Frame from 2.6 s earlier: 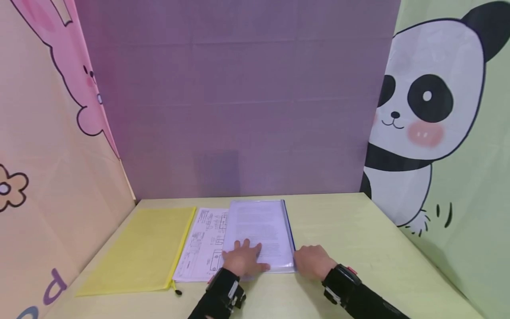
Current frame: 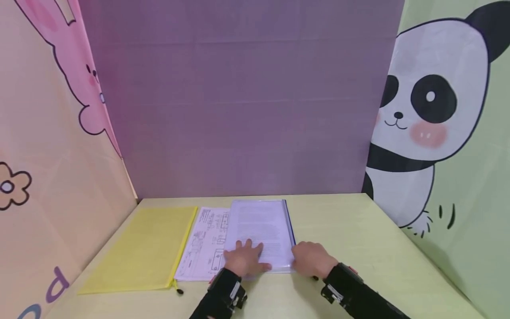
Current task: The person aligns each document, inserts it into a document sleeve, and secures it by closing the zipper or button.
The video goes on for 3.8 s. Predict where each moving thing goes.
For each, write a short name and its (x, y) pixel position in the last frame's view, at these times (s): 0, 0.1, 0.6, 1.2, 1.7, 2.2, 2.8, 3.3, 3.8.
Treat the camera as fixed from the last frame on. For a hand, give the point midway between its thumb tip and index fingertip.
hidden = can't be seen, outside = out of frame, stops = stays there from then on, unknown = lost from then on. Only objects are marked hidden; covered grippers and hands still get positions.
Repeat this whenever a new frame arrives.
clear document sleeve with blue zipper: (261, 234) (261, 234) (261, 233) (262, 234) (267, 240) (285, 243) (322, 239) (343, 237) (344, 237)
left hand: (267, 255) (267, 255) (266, 254) (243, 241) (170, 226) (128, 256) (124, 259) stops
right hand: (297, 261) (291, 257) (268, 251) (263, 256) (273, 262) (293, 266) (335, 261) (356, 257) (321, 240)

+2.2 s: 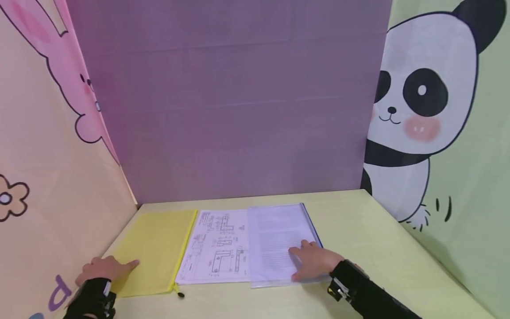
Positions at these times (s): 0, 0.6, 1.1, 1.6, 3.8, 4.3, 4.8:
clear document sleeve with blue zipper: (283, 243) (320, 237) (341, 234) stops
yellow zippered document sleeve: (147, 251) (147, 251) (147, 251) (147, 251) (153, 255) (154, 254) (177, 232)
right hand: (293, 265) (334, 258) (355, 254) (319, 238) (179, 272) (175, 280) (211, 255)

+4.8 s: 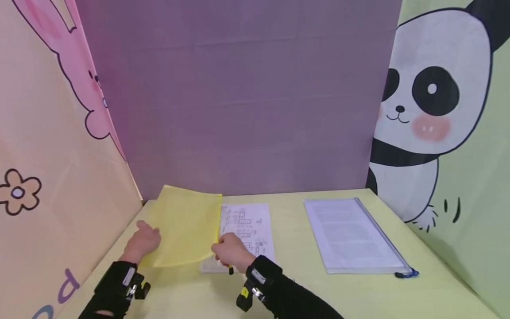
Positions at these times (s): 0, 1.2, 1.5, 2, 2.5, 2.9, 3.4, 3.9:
yellow zippered document sleeve: (183, 228) (270, 236) (266, 238) (254, 239) (252, 242) (258, 243) stops
white technical drawing document: (240, 237) (240, 237) (233, 236) (222, 239) stops
right hand: (216, 251) (313, 267) (311, 270) (299, 269) (283, 284) (277, 294) (274, 302) (273, 303)

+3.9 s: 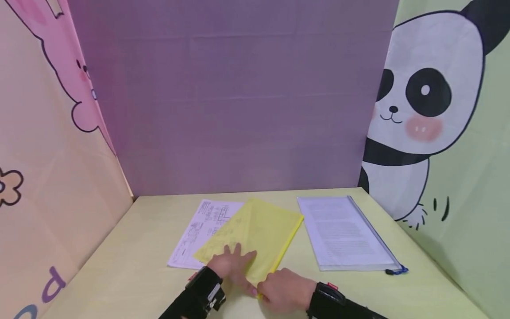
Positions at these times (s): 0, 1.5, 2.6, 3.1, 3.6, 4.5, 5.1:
right hand: (266, 300) (268, 297) (271, 292) (273, 289) (274, 288) (274, 287) (280, 278)

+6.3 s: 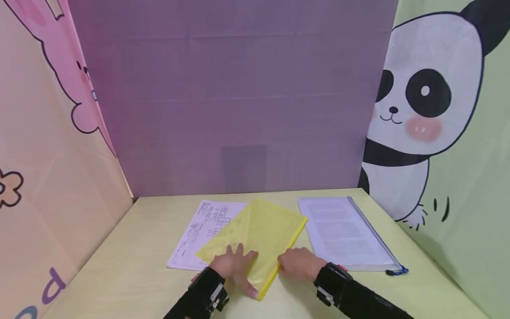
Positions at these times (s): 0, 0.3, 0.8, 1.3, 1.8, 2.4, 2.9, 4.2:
right hand: (285, 270) (285, 270) (287, 267) (290, 264) (293, 258) (295, 254) stops

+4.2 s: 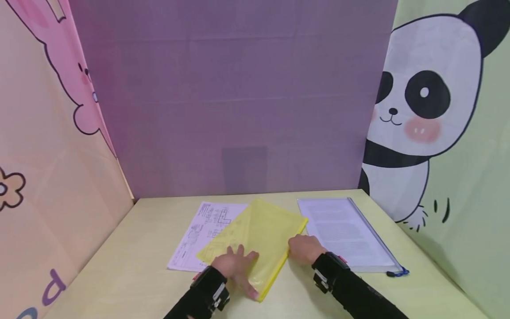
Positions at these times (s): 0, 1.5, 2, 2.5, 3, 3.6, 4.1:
right hand: (296, 253) (306, 246) (308, 246) (310, 245) (313, 243) (318, 242) (319, 240)

